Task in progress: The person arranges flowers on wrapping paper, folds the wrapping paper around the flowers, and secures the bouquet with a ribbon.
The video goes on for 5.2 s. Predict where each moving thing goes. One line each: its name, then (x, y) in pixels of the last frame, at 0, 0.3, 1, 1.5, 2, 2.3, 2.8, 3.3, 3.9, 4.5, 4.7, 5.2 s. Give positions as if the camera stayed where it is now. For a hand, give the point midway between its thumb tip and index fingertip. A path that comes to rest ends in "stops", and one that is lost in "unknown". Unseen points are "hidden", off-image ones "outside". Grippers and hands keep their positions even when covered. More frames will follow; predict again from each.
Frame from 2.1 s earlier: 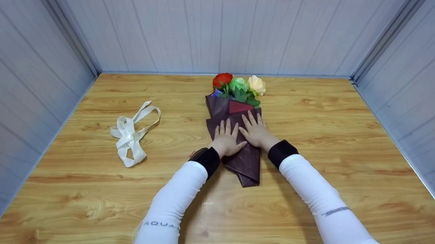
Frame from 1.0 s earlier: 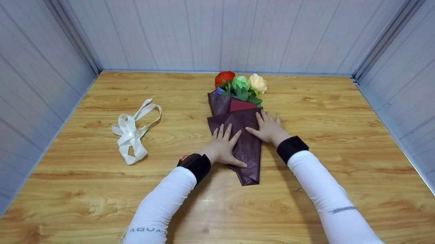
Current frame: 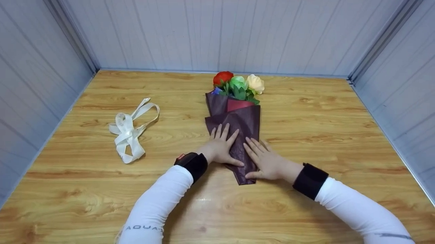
flower bouquet in maroon wrapping paper: (235, 121) (235, 121) (234, 121) (237, 119) (248, 113) (258, 110) (270, 108) (274, 105) (280, 101) stops
right hand: (243, 158) (242, 163) (237, 171) (235, 168) (244, 160) (252, 156) (265, 144) (272, 139) (280, 134) (284, 127) (282, 126) (267, 123)

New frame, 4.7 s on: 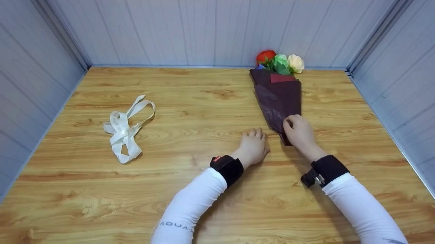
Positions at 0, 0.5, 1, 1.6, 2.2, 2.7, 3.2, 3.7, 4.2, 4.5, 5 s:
white printed ribbon: (125, 131) (125, 131) (125, 131) (125, 131) (128, 127) (155, 129) (225, 144) (222, 149) (225, 131) (221, 127) (206, 115)
left hand: (265, 140) (240, 129) (206, 124) (142, 125) (146, 143) (168, 150) (232, 152) (218, 145) (179, 127) (167, 118) (123, 102)
right hand: (282, 121) (266, 118) (258, 124) (256, 128) (252, 132) (245, 138) (232, 150) (242, 147) (268, 139) (277, 139) (277, 130)

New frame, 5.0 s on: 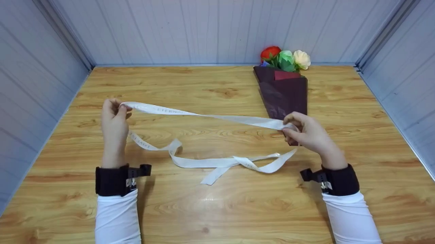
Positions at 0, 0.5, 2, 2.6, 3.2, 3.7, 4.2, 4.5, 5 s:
white printed ribbon: (207, 116) (214, 112) (221, 145) (217, 143) (224, 135) (226, 140) (230, 149) stops
left hand: (123, 103) (129, 107) (137, 125) (134, 129) (122, 131) (114, 134) (124, 143) (169, 143) (166, 148)
right hand: (281, 130) (292, 119) (310, 128) (284, 147) (324, 140) (324, 137) (320, 135) (295, 135) (295, 148)

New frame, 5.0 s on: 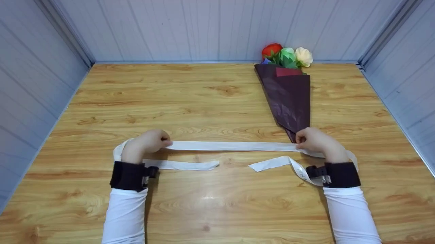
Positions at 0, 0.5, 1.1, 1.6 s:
left hand: (166, 146) (160, 143) (179, 124) unknown
right hand: (296, 146) (306, 142) (298, 112) unknown

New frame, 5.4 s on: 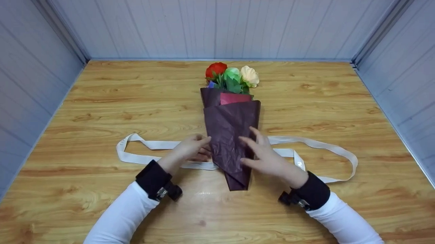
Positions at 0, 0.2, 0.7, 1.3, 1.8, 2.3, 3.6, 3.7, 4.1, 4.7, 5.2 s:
white printed ribbon: (271, 140) (271, 140) (271, 140) (203, 143) (214, 129) (247, 115) (249, 117) (250, 118) (258, 125) (252, 123) (253, 121)
left hand: (208, 139) (194, 138) (170, 147) (171, 148) (218, 120) (246, 116) (248, 115) (250, 115) (253, 128) (257, 128) (254, 123)
right hand: (240, 146) (233, 151) (231, 151) (232, 151) (232, 151) (232, 151) (273, 137) (268, 139) (248, 120) (239, 95) (253, 97)

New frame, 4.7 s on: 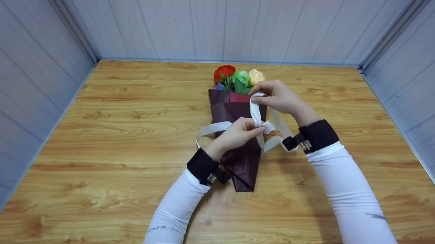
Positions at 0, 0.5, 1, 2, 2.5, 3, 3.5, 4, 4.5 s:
left hand: (265, 130) (262, 125) (261, 124) (256, 125) (253, 124) (248, 124) (250, 136) stops
right hand: (248, 97) (262, 99) (254, 126) (249, 124) (251, 128) (251, 122) (252, 118) stops

